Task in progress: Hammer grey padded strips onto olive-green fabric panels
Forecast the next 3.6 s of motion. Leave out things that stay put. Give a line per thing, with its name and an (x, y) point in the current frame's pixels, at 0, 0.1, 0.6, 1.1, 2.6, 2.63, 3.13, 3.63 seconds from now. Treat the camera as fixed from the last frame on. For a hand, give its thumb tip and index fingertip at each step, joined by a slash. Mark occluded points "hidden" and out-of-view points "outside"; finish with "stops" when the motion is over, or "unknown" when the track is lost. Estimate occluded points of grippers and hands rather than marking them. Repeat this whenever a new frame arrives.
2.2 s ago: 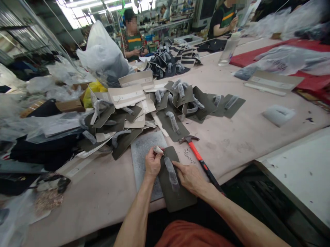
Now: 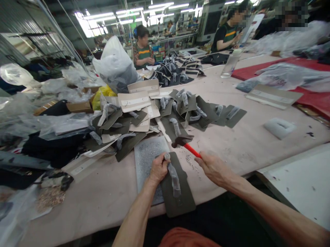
red and black claw hammer: (199, 156) (201, 159) (208, 168) (208, 168) (203, 157) (203, 153) (203, 158) (204, 162)
small white cylindrical punch: (167, 157) (167, 158) (160, 152) (155, 153) (170, 154) stops
left hand: (168, 161)/(170, 157) (168, 161)/(170, 156) (162, 154)/(162, 153) (160, 154)/(157, 151) (172, 157)/(174, 155) (172, 157)/(174, 155) (172, 158)/(174, 155) (172, 159)/(172, 151)
right hand: (196, 161)/(199, 165) (200, 161)/(202, 165) (174, 181)/(172, 180) (172, 168)/(173, 161) (201, 154)/(201, 162) (201, 153)/(202, 161) unknown

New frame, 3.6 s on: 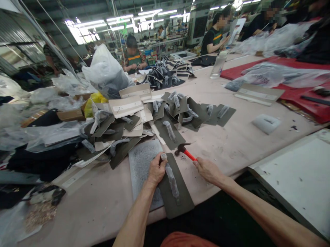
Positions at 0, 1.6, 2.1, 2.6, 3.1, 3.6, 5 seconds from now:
red and black claw hammer: (197, 161) (197, 165) (197, 165) (197, 165) (197, 165) (197, 165) (197, 153)
small white cylindrical punch: (163, 157) hidden hidden (146, 166) (138, 165) (156, 154) (162, 155)
olive-green panel with grey strip: (224, 114) (228, 108) (224, 117) (247, 137) (167, 179) (169, 182) (172, 182)
olive-green panel with grey strip: (209, 113) (209, 113) (209, 113) (210, 141) (203, 142) stops
right hand: (194, 160)/(195, 163) (214, 106)/(232, 103) (211, 118)/(215, 114) (223, 129)/(222, 122) (167, 171)/(167, 160) (165, 177)/(166, 166) (192, 158)/(196, 165)

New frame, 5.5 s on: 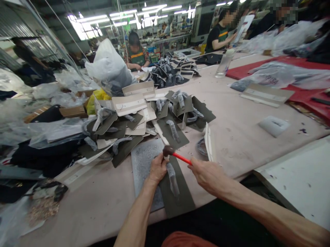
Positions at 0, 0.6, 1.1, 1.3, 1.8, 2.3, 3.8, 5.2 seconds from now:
red and black claw hammer: (191, 163) (202, 167) (202, 167) (202, 167) (198, 163) (200, 171) (187, 157) (199, 169)
small white cylindrical punch: (166, 157) (164, 156) (126, 149) (149, 152) (158, 152) (161, 152) (163, 156) hidden
olive-green panel with grey strip: (175, 185) (175, 184) (169, 183) (172, 182) (174, 181) (175, 180) (174, 183) hidden
left hand: (166, 160)/(168, 156) (167, 160)/(168, 157) (138, 149)/(131, 146) (155, 153)/(152, 151) (161, 154)/(161, 152) (164, 156)/(164, 153) (164, 158)/(166, 154) unknown
right hand: (191, 159)/(196, 165) (184, 177)/(172, 169) (169, 165)/(171, 162) (166, 171)/(168, 167) (188, 162)/(190, 156) (193, 165)/(194, 168) (183, 158)/(187, 162) unknown

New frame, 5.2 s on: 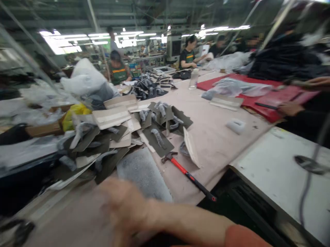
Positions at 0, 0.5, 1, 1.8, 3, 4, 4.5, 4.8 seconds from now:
red and black claw hammer: (186, 172) (186, 172) (186, 172) (186, 172) (180, 153) (185, 167) (190, 169) (190, 169)
small white cylindrical punch: hidden (128, 185) (124, 185) (145, 163) (151, 163) (151, 164) (128, 159) (134, 158)
olive-green panel with grey strip: (190, 147) (179, 160) (167, 172) (161, 190) (164, 189) (165, 190) (157, 187) (163, 192)

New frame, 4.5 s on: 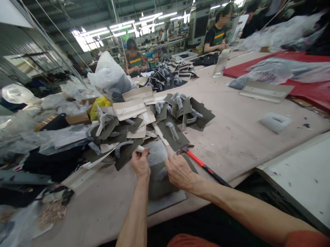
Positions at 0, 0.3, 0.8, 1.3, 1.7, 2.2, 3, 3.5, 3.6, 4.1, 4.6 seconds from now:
red and black claw hammer: (203, 165) (203, 165) (203, 165) (203, 165) (202, 163) (201, 168) (199, 160) (206, 163) stops
small white cylindrical punch: (140, 149) (146, 149) (157, 154) (162, 154) (163, 154) (168, 157) (168, 158) (167, 157) (164, 155) (154, 159) (145, 164)
olive-green panel with grey strip: (168, 177) (173, 183) (174, 183) (176, 181) (176, 181) (177, 183) (176, 185) (177, 186) (177, 185) (96, 181) hidden
left hand: (146, 146)/(143, 148) (152, 149)/(149, 147) (163, 154)/(160, 152) (166, 155)/(166, 153) (166, 156)/(167, 154) (169, 159)/(170, 156) (169, 160)/(171, 158) (170, 160)/(169, 156) (167, 156)/(166, 154) (144, 167)/(147, 167) (150, 164)/(148, 164)
right hand: (171, 169)/(169, 167) (167, 168)/(169, 165) (166, 170)/(167, 164) (168, 173)/(168, 161) (201, 167)/(202, 162) (195, 161)/(197, 167) (195, 160)/(200, 165) (183, 174)/(175, 164) (175, 180)/(167, 176) (139, 157)/(133, 155) (169, 127)/(172, 118)

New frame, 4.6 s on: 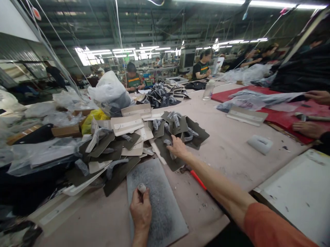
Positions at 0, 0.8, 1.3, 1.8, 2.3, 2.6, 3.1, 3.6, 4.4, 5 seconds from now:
red and black claw hammer: (200, 181) (200, 181) (200, 181) (200, 181) (211, 197) (194, 173) (195, 183) (207, 189) stops
small white cylindrical punch: (142, 189) (143, 188) (159, 175) (162, 178) (165, 180) (165, 178) (166, 182) (164, 179) (151, 178) (153, 180)
olive-green panel with grey strip: (171, 150) (172, 212) (174, 213) (176, 214) (176, 215) (176, 214) (177, 218) (176, 214) (172, 215) (170, 216)
left hand: (147, 189)/(145, 188) (148, 187)/(146, 184) (163, 178)/(162, 175) (165, 180)/(166, 176) (167, 182)/(169, 180) (166, 183)/(168, 180) (166, 183)/(169, 180) (168, 183)/(168, 180) (157, 179)/(155, 176) (157, 181)/(157, 180)
right hand: (168, 147)/(171, 137) (168, 198)/(166, 188) (170, 198)/(168, 197) (178, 193)/(174, 187) (200, 188)/(203, 192) (190, 176)/(193, 181) (191, 182)/(195, 186) (184, 197)/(175, 187) (169, 201)/(167, 193) (187, 188)/(189, 181)

